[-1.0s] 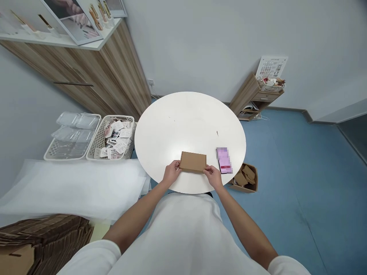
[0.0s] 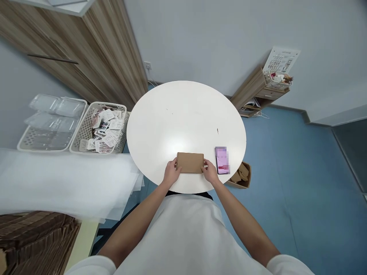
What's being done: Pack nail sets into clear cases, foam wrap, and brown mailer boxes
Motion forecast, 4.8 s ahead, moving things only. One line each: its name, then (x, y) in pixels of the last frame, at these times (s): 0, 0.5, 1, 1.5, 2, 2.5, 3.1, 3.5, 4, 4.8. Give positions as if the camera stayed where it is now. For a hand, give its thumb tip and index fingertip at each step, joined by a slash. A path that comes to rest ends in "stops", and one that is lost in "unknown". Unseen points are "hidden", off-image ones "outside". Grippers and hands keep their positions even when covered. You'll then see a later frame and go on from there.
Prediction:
brown cardboard mailer box: (190, 163) (193, 159) (242, 175) stops
left hand: (180, 167)/(178, 159) (217, 164)/(209, 152) (283, 180)/(276, 168) (258, 181)/(254, 173) (191, 187)/(188, 180) (177, 186)/(175, 178) (139, 186)/(134, 180) (108, 168)/(107, 163) (104, 143)/(103, 136) (98, 140)/(97, 136)
right hand: (203, 168)/(203, 160) (235, 173)/(236, 163) (288, 192)/(295, 190) (265, 191)/(268, 185) (220, 173)/(222, 165) (209, 167)/(208, 160) (158, 166)/(152, 160) (130, 156)/(127, 150) (114, 138)/(112, 136) (105, 144)/(108, 143)

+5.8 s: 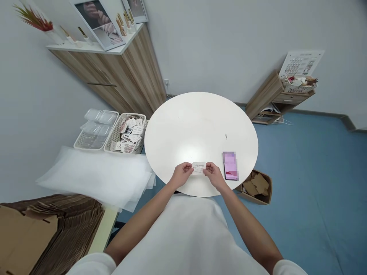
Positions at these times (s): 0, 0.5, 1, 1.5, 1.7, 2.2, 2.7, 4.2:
white card of dark press-on nails: (198, 168) (201, 170) (199, 167) (200, 170) (200, 170) (198, 172) (197, 170) (172, 158)
left hand: (194, 169)/(194, 168) (195, 169)/(194, 167) (195, 171)/(192, 167) (194, 178)/(192, 162) (193, 180)/(192, 159) (194, 181)/(196, 164) (192, 179)/(195, 164) (166, 164)/(166, 152)
right hand: (203, 169)/(204, 168) (206, 170)/(205, 171) (207, 168)/(206, 165) (204, 171)/(206, 167) (204, 170)/(205, 167) (203, 171)/(204, 168) (202, 171)/(203, 164) (176, 164)/(177, 151)

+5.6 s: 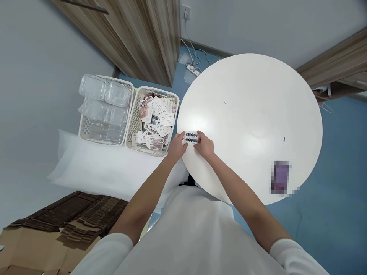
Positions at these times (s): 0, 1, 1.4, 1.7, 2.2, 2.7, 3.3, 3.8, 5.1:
clear hinged plastic case: hidden hidden hidden hidden hidden (105, 125) (92, 115) (96, 127) (275, 198)
left hand: (187, 144)/(186, 132) (190, 150)/(184, 134) (194, 166)/(188, 152) (201, 194)/(200, 181) (158, 192)/(151, 180) (95, 132)/(93, 125) (71, 119)/(86, 111) (89, 129)/(86, 128) (275, 207)/(264, 196)
right hand: (196, 146)/(197, 133) (196, 147)/(199, 131) (207, 164)/(213, 145) (219, 181)/(215, 171) (175, 177)/(169, 173) (115, 131)/(109, 122) (102, 124)/(95, 110) (99, 130)/(104, 124) (289, 198)/(279, 188)

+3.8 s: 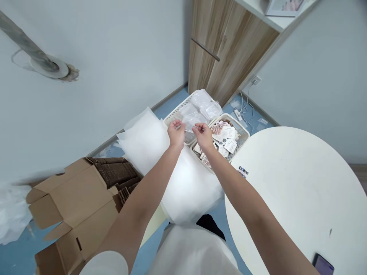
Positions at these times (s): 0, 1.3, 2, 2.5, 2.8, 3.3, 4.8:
clear hinged plastic case: (190, 125) outside outside outside outside outside outside
left hand: (185, 123)/(181, 121) outside outside outside outside outside outside
right hand: (194, 129)/(196, 126) outside outside outside outside outside outside

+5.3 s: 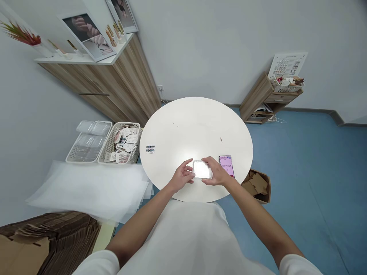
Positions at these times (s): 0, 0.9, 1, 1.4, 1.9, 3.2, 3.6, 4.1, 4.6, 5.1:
clear hinged plastic case: (201, 170) (195, 167) (194, 167) (195, 167) (191, 164) stops
left hand: (196, 175)/(194, 160) (190, 175)/(189, 170) (189, 175)/(188, 170) (190, 174)/(187, 172) (188, 173)/(185, 169) (185, 179)/(184, 169) (187, 179)/(184, 169) (186, 181)/(182, 170) (170, 184)/(170, 178) (124, 186)/(123, 180)
right hand: (203, 181)/(201, 162) (205, 164)/(203, 160) (203, 171)/(203, 164) (200, 176)/(201, 170) (196, 173)/(197, 168) (200, 179)/(200, 171) (201, 179)/(201, 170) (200, 180)/(200, 171) (194, 180)/(194, 178) (148, 189)/(148, 187)

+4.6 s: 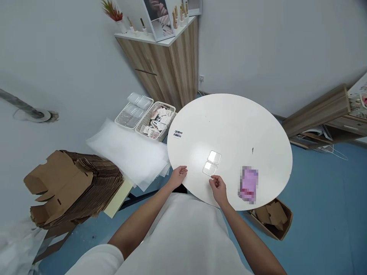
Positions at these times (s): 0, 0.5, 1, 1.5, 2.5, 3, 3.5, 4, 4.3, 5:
white card of dark press-on nails: (178, 134) (178, 134) (178, 134) (178, 135) (180, 142) (197, 159) (210, 169) stops
left hand: (187, 174)/(187, 168) (149, 159)/(149, 154) (140, 157)/(139, 151) (157, 144)/(159, 140) (172, 145)/(175, 135) (189, 163)/(194, 151) (203, 173)/(208, 163) (204, 173)/(208, 163) (203, 174)/(207, 162) (202, 167)/(204, 164)
right hand: (211, 180)/(211, 178) (167, 170)/(167, 168) (148, 161)/(149, 153) (172, 140)/(177, 131) (180, 145)/(183, 137) (198, 166)/(202, 153) (211, 178)/(215, 166) (212, 178)/(216, 166) stops

